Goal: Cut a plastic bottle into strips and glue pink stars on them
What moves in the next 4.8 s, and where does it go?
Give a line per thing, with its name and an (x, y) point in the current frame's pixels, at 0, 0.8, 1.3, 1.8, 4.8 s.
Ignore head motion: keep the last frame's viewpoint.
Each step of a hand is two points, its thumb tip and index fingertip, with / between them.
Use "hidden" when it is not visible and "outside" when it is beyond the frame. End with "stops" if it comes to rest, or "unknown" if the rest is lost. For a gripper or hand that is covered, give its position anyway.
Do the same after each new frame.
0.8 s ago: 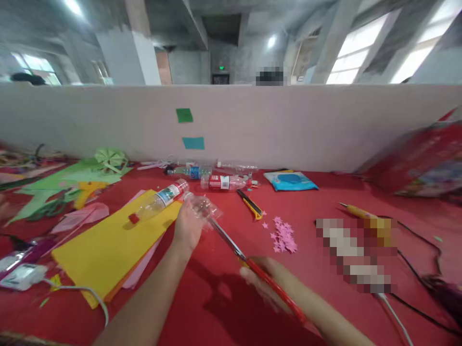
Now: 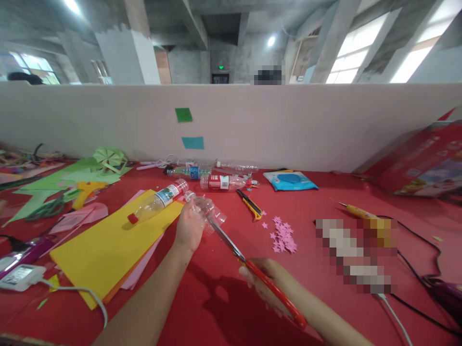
clear plastic bottle top section: (206, 210) (210, 213) (214, 215) (214, 215) (219, 219)
left hand: (193, 199)/(201, 199) (197, 200)/(204, 199) (202, 201)/(209, 202) (203, 201)/(210, 202) (206, 205)/(212, 203)
right hand: (238, 268)/(253, 286) (234, 267)/(249, 284) (235, 265)/(246, 283) (234, 265)/(247, 282) (239, 256)/(245, 279)

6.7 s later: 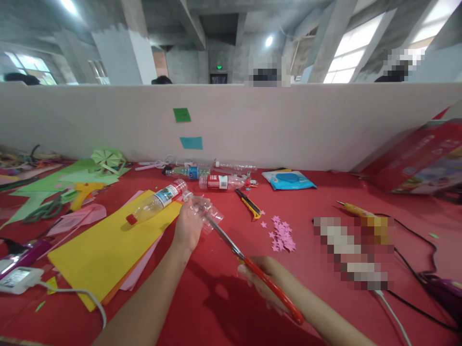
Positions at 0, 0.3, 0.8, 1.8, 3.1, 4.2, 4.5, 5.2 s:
clear plastic bottle top section: (204, 210) (203, 211) (207, 212) (213, 217) (217, 219) (216, 219) (203, 210) (200, 209)
left hand: (191, 197)/(200, 199) (191, 198)/(200, 200) (194, 199)/(201, 200) (203, 203)/(209, 203) (205, 204)/(215, 205) (211, 208)/(217, 205) (191, 198)/(197, 199) (188, 198)/(196, 199)

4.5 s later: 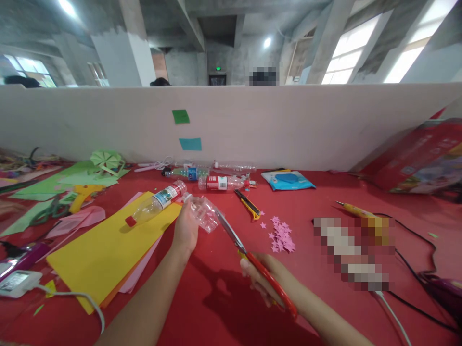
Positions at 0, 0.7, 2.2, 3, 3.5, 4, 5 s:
clear plastic bottle top section: (203, 211) (200, 211) (204, 213) (206, 214) (209, 216) (211, 217) (215, 219)
left hand: (190, 199)/(197, 200) (188, 199)/(196, 201) (191, 200)/(199, 202) (194, 200)/(201, 202) (197, 202)/(204, 202) (198, 201)/(205, 203) (202, 205)/(213, 206)
right hand: (238, 260)/(250, 278) (235, 269)/(254, 281) (234, 266)/(250, 283) stops

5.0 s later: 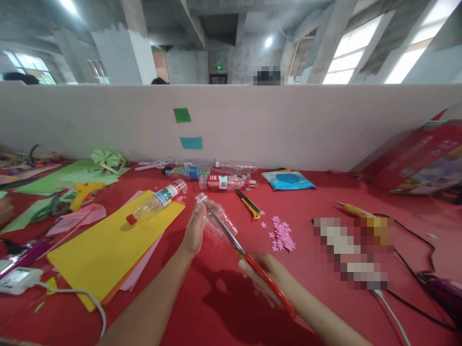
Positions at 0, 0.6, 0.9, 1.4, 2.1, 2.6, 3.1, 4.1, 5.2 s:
clear plastic bottle top section: (216, 218) (219, 219) (219, 220) (221, 222) (222, 222) (200, 210) (200, 211) (205, 213) (207, 213)
left hand: (203, 204)/(213, 205) (208, 208)/(210, 205) (207, 207)/(211, 204) (212, 210)/(220, 208) (213, 211)/(222, 209) (187, 196)/(195, 197) (188, 198)/(197, 199) (194, 199)/(202, 201) (194, 197)/(203, 200)
right hand: (233, 263)/(249, 277) (235, 260)/(249, 278) (236, 257)/(248, 276) (241, 254)/(247, 275) (236, 260)/(252, 276) (240, 261)/(257, 274) (239, 263)/(253, 280) (237, 263)/(252, 280) (235, 262)/(248, 282)

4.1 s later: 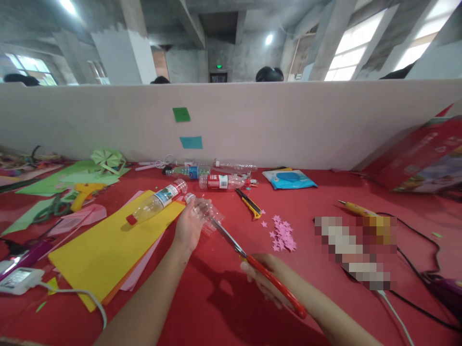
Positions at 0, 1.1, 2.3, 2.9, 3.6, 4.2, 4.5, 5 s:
clear plastic bottle top section: (205, 212) (207, 213) (214, 218) (218, 220) (221, 222) (221, 222) (220, 221) (198, 209)
left hand: (193, 198)/(202, 201) (194, 197)/(203, 199) (202, 202)/(211, 204) (206, 205)/(215, 206) (209, 207)/(219, 208) (208, 207)/(219, 208) (212, 208)/(218, 206) (185, 196)/(193, 197)

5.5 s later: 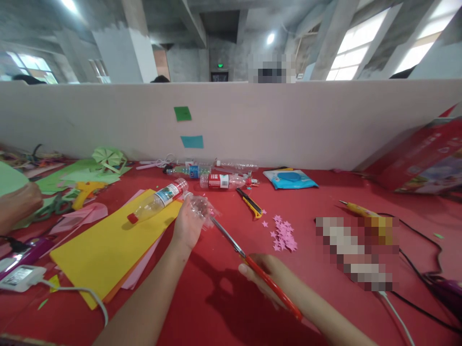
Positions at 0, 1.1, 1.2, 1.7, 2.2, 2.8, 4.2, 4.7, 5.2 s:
clear plastic bottle top section: (201, 209) (205, 210) (204, 210) (207, 211) (210, 212) (213, 213) (219, 219) stops
left hand: (189, 196)/(198, 198) (193, 196)/(201, 199) (192, 196)/(200, 199) (196, 197)/(202, 199) (197, 198)/(204, 199) (201, 199)/(207, 200) (206, 202)/(216, 206) unknown
right hand: (235, 268)/(255, 280) (233, 266)/(251, 282) (233, 267)/(252, 281) (236, 265)/(250, 281) (236, 264)/(249, 281) stops

